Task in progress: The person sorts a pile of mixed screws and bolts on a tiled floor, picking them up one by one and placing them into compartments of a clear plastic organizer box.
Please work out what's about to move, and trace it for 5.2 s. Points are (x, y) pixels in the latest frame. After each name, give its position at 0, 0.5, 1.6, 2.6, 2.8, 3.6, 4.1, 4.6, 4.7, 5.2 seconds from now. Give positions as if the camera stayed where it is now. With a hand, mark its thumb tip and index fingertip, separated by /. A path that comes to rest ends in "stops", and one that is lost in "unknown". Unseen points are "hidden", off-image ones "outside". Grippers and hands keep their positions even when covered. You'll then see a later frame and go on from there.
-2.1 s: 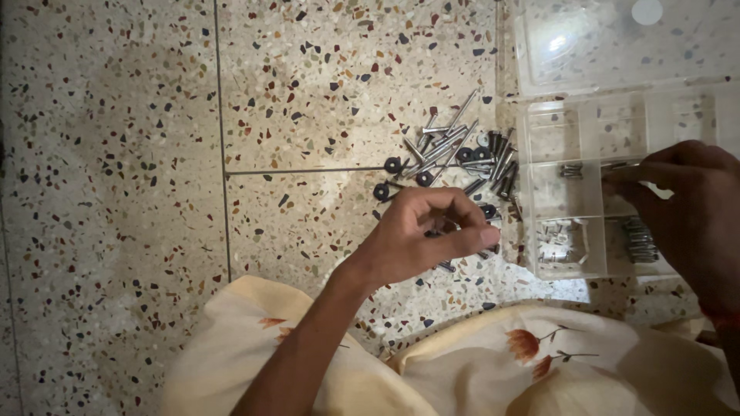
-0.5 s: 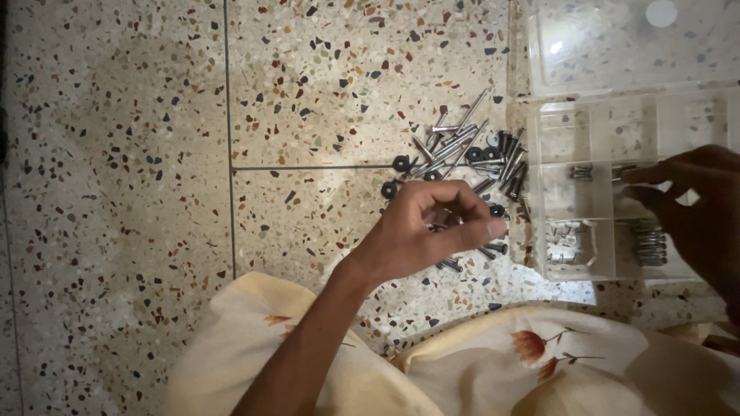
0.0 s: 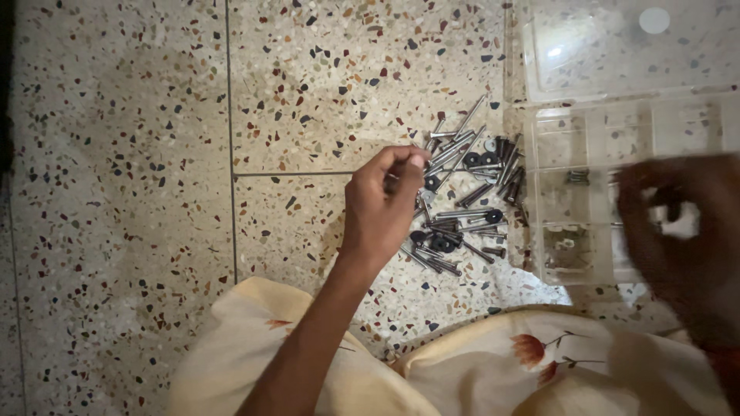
left hand: (419, 162)/(428, 158) (471, 215)/(466, 171) (463, 216)/(468, 190) (461, 199)/(490, 171) (448, 201)/(494, 171) (471, 193)/(490, 173) (451, 198)/(454, 175) (440, 192)/(451, 173) (446, 188)/(457, 170) (439, 190)/(462, 173)
right hand: (627, 196)/(638, 187) (481, 304)/(471, 271) (490, 289)/(482, 273) (503, 295)/(498, 282) (501, 292)/(497, 279) (499, 291)/(493, 276) (502, 302)/(492, 282) (503, 305)/(495, 285) (502, 304)/(494, 286) (501, 311)/(493, 290)

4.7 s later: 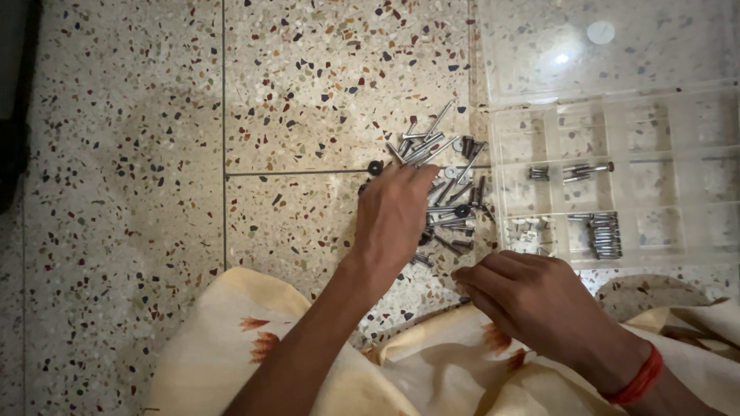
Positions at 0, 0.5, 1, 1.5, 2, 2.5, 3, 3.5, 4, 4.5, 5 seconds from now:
long silver screw: hidden hidden (460, 231) (491, 231) (596, 189) (587, 190) (591, 181) (590, 178) (591, 177) stops
long silver screw: hidden hidden hidden hidden hidden hidden hidden hidden hidden (476, 209) (500, 231)
left hand: (419, 185)/(429, 168) (412, 187)/(433, 170) (465, 239)/(464, 203) (480, 239)/(469, 193) (475, 222)/(464, 187) (475, 224)/(468, 193) (479, 223)/(472, 194) (481, 225)/(473, 194) (481, 228)/(477, 195) (482, 221)/(477, 201) (494, 246)/(491, 224)
right hand: (469, 296)/(462, 278) (469, 303)/(462, 282) (491, 255)/(483, 219) (515, 244)/(502, 220) (615, 196)/(617, 183) (602, 193)/(603, 183) (609, 183)/(607, 175) (603, 181)/(608, 170) (596, 185)/(601, 176) (518, 258)/(528, 239) (512, 249)/(508, 230)

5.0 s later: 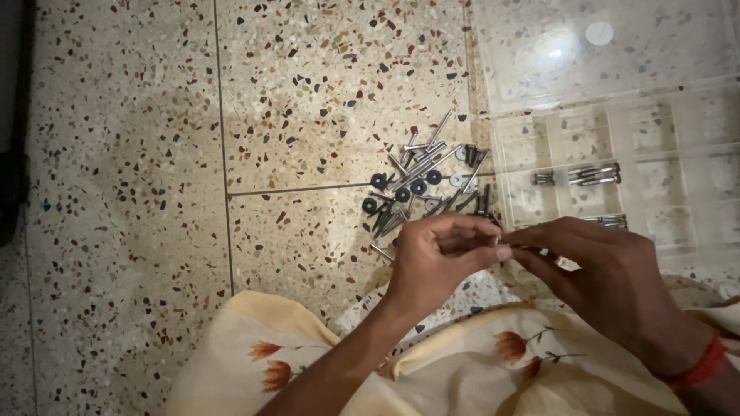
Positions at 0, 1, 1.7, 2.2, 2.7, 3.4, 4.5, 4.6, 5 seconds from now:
long silver screw: (506, 244) (585, 192) (584, 186) (583, 184) (600, 181) stops
left hand: (500, 254)/(496, 232) (483, 222)/(481, 217) (490, 228)/(488, 224) (490, 229)/(488, 223) (487, 225)/(484, 221) (397, 191)/(392, 180) (383, 186)/(393, 172) (383, 203)/(398, 182) (460, 228)/(469, 196)
right hand: (519, 258)/(513, 238) (597, 196)/(597, 185) (588, 195)/(593, 189) (586, 199)/(595, 191) (621, 181)/(622, 171) (484, 293)/(475, 248) (434, 301)/(455, 223) (429, 309)/(450, 227) (465, 256)/(488, 189)

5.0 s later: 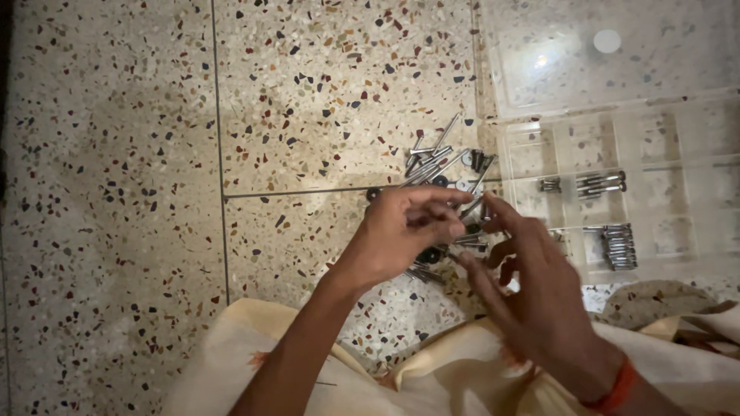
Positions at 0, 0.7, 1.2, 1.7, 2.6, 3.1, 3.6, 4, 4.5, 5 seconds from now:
long silver screw: (453, 213) (495, 240) (500, 234) (536, 215) (596, 196) (595, 194) (596, 192) (605, 194) stops
left hand: (460, 232)/(469, 200) (486, 239)/(482, 216) (490, 227)/(476, 225) (497, 235)/(492, 235) (481, 216)/(452, 242) (480, 217)/(457, 236) (477, 211)/(455, 235) (409, 165)/(400, 192) (379, 187)/(380, 154) (418, 196)/(412, 152)
right hand: (466, 261)/(490, 193) (510, 251)/(501, 229) (503, 257)/(503, 226) (545, 226)/(541, 212) (611, 202)/(614, 194) (605, 194)/(602, 185) (612, 203)/(617, 192) (631, 175)/(636, 166) (426, 337)/(433, 253) (428, 314)/(494, 233)

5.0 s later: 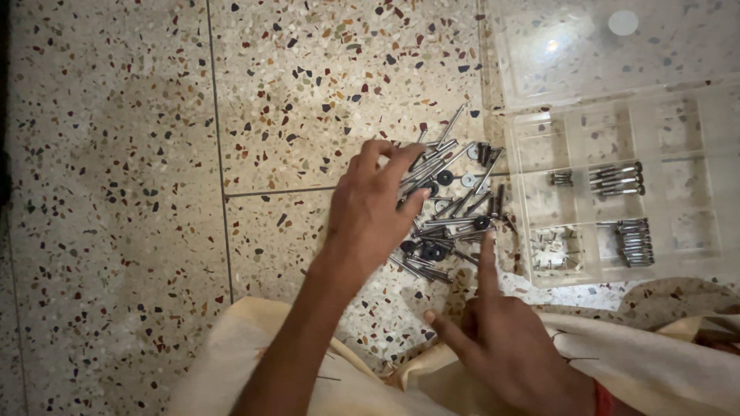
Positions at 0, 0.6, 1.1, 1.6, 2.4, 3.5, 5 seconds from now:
long silver screw: (429, 144) (429, 144) (429, 144) (429, 144) (429, 144) (418, 166) (603, 192)
left hand: (423, 196)/(417, 151) (462, 226)/(502, 208) (455, 234)/(505, 220) (470, 226)/(504, 213) (434, 183)/(400, 136) (410, 178)/(401, 169) (465, 201)/(475, 191)
right hand: (434, 317)/(503, 234) (441, 313)/(497, 235) (453, 330)/(454, 269) (449, 338)/(451, 271) (438, 319)/(472, 237) (443, 316)/(456, 235) (615, 201)/(611, 186)

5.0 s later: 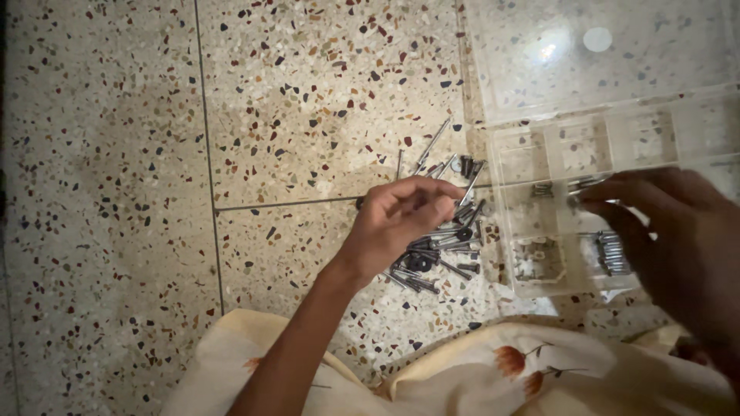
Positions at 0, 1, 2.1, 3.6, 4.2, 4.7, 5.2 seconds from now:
long silver screw: (580, 199) (592, 206) (593, 201) hidden (590, 221) stops
left hand: (448, 210)/(457, 200) (452, 209)/(457, 200) (454, 210)/(459, 203) (428, 185)/(431, 183) (372, 220)/(377, 195) (357, 253)/(363, 243) (377, 242)/(358, 197)
right hand: (595, 207)/(590, 193) (605, 212)/(598, 206) (613, 219)/(587, 206) (616, 214)/(592, 203) (437, 342)/(455, 265) (432, 333)/(434, 272) (431, 308)/(450, 241)

